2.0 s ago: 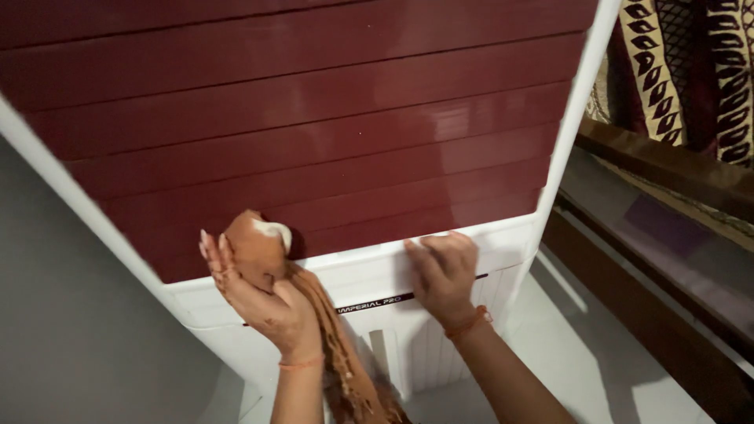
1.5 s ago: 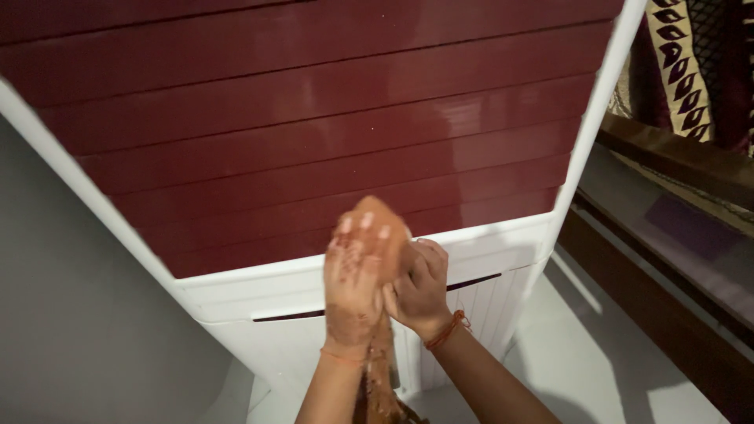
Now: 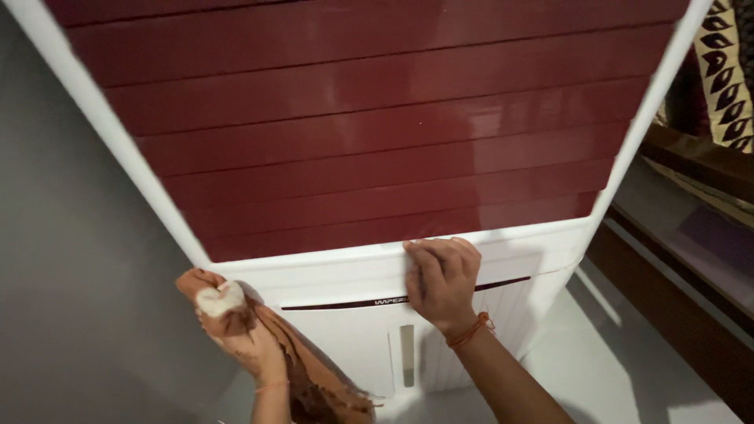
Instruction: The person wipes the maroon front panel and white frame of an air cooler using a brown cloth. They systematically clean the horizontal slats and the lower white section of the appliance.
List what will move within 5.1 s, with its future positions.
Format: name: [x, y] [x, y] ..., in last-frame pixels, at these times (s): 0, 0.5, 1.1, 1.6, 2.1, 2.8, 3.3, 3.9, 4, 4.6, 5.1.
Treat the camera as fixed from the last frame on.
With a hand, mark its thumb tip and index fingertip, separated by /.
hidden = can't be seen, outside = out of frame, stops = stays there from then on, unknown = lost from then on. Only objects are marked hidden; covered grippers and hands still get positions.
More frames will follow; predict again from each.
brown cloth with white patches: [253, 324] [243, 276] [195, 76] [229, 179] [291, 209] [326, 256] [216, 259] [235, 91] [319, 84] [458, 169] [305, 183]
left hand: [241, 300]/[217, 289] [248, 276]/[166, 274] [193, 80]/[142, 33] [123, 140]/[136, 102] [221, 174]/[235, 159] [380, 300]/[304, 257] [115, 197]/[72, 171] [278, 135]/[253, 95] [357, 133]/[337, 84] [558, 121]/[637, 92] [235, 96]/[209, 75]
right hand: [415, 258]/[406, 244] [417, 261]/[408, 246] [419, 267]/[405, 251] [425, 262]/[412, 249] [355, 274]/[360, 273] [350, 290]/[336, 282] [392, 278]/[372, 263] [399, 272]/[388, 254] [398, 272]/[388, 254] [400, 273]/[395, 252] [394, 271]/[387, 252]

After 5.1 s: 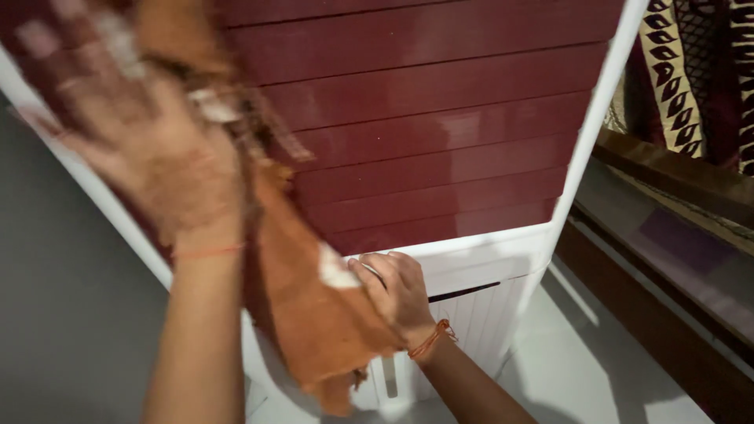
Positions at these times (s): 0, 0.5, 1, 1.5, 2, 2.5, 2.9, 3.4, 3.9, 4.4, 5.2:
brown cloth with white patches: [265, 194] [271, 209] [282, 248] [208, 269] [243, 308] [275, 259] [342, 239] [336, 249] [497, 234] [366, 229] [458, 228]
left hand: [185, 107]/[158, 85] [297, 228]/[276, 197] [288, 252]/[271, 242] [270, 290]/[250, 266] [243, 293]/[161, 289] [313, 289]/[282, 258] [335, 292]/[337, 241] [242, 242]/[206, 208] [286, 212]/[231, 180] [288, 218]/[235, 183] [289, 220]/[238, 186]
right hand: [363, 283]/[354, 264] [361, 283]/[352, 262] [355, 281]/[348, 260] [356, 279]/[347, 260] [354, 279]/[347, 258] [357, 277]/[352, 255] [336, 283]/[337, 254] [307, 276]/[314, 233] [507, 215]/[554, 179] [354, 265]/[356, 232] [426, 263]/[443, 226]

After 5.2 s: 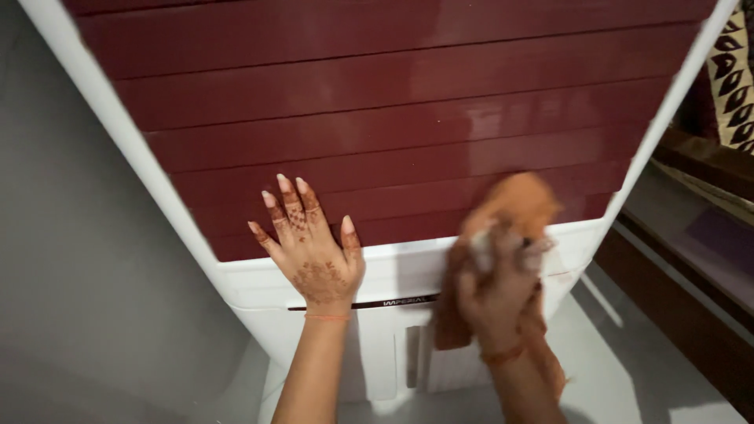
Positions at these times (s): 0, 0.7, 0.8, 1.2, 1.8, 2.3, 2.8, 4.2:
brown cloth with white patches: [501, 230] [557, 236] [572, 193] [362, 175] [575, 188] [467, 163] [361, 260] [410, 300]
left hand: [343, 215]/[299, 181] [340, 214]/[297, 182] [342, 214]/[299, 181] [344, 216]/[302, 181] [345, 215]/[302, 181] [350, 216]/[308, 183] [371, 345]/[341, 320] [349, 332]/[326, 307]
right hand: [468, 261]/[486, 227] [584, 216]/[644, 177] [572, 206]/[636, 159] [358, 207]/[337, 176] [557, 182]/[655, 149] [502, 84]/[574, 12] [249, 262]/[191, 263] [431, 306]/[424, 274]

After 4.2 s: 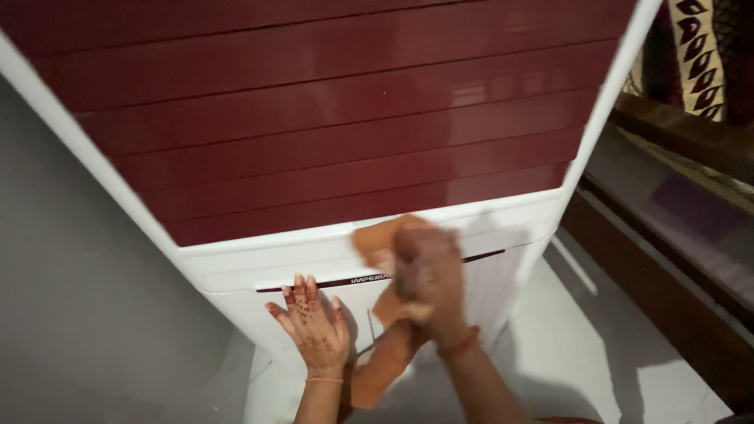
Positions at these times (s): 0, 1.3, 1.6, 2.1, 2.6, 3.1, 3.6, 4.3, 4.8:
brown cloth with white patches: [389, 265] [485, 242] [512, 223] [359, 261] [537, 229] [355, 255] [526, 234] [359, 254] [518, 223]
left hand: [332, 302]/[308, 279] [340, 304]/[313, 280] [341, 301]/[312, 280] [343, 304]/[314, 280] [352, 274]/[258, 267] [328, 275]/[254, 271] [347, 272]/[251, 269] stops
right hand: [410, 269]/[401, 239] [488, 233]/[506, 201] [488, 235]/[514, 208] [364, 276]/[342, 256] [522, 229]/[562, 203] [338, 284]/[322, 262] [527, 223]/[562, 200] [368, 258]/[370, 231] [485, 235]/[535, 206]

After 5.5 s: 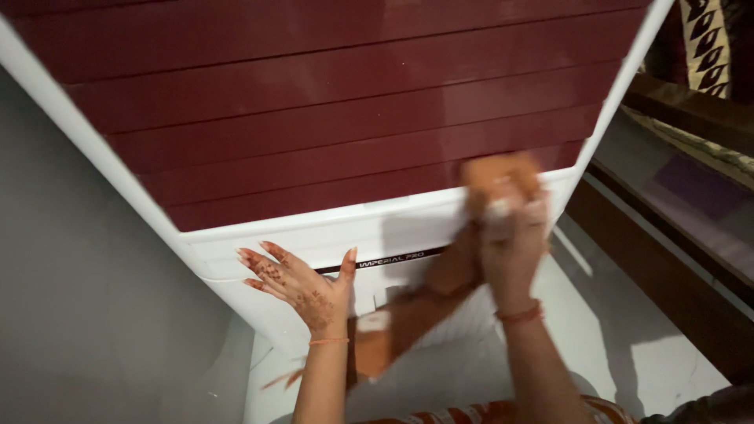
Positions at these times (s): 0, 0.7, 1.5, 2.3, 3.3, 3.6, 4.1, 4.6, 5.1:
brown cloth with white patches: [483, 224] [354, 235] [360, 246] [292, 272] [261, 278] [358, 234] [267, 289] [282, 310] [243, 294]
left hand: [355, 250]/[259, 244] [326, 258]/[257, 244] [362, 241]/[303, 222] [253, 244]/[213, 225] [197, 245]/[155, 234] [375, 241]/[389, 213] [208, 248]/[167, 230] [202, 282]/[206, 275] [146, 238]/[163, 242]
right hand: [498, 219]/[519, 185] [330, 270]/[328, 222] [398, 192]/[407, 149] [405, 198]/[407, 157] [409, 200]/[411, 161] [411, 199]/[415, 159] [417, 198]/[417, 160] stops

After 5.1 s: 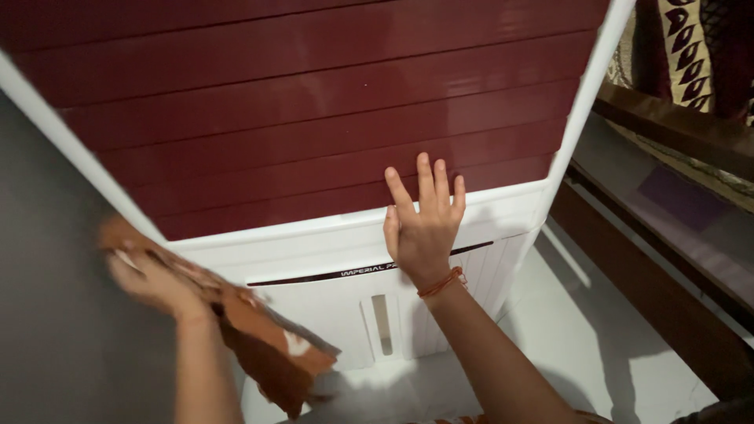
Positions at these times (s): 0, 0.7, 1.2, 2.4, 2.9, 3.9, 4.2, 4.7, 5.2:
brown cloth with white patches: [224, 306] [137, 231] [226, 309] [88, 135] [201, 279] [318, 260] [315, 242] [443, 234] [402, 206]
left hand: [127, 250]/[144, 254] [28, 160]/[55, 161] [163, 257]/[178, 260] [44, 101]/[38, 95] [162, 256]/[170, 254] [281, 340]/[289, 307] [290, 361]/[299, 338] [282, 261]/[275, 241] [338, 225]/[330, 189]
right hand: [392, 208]/[391, 170] [395, 206]/[393, 172] [402, 200]/[402, 165] [401, 200]/[399, 166] [402, 201]/[402, 167] [303, 299]/[285, 290] [309, 289]/[300, 261] [447, 241]/[438, 225] [383, 248]/[370, 222]

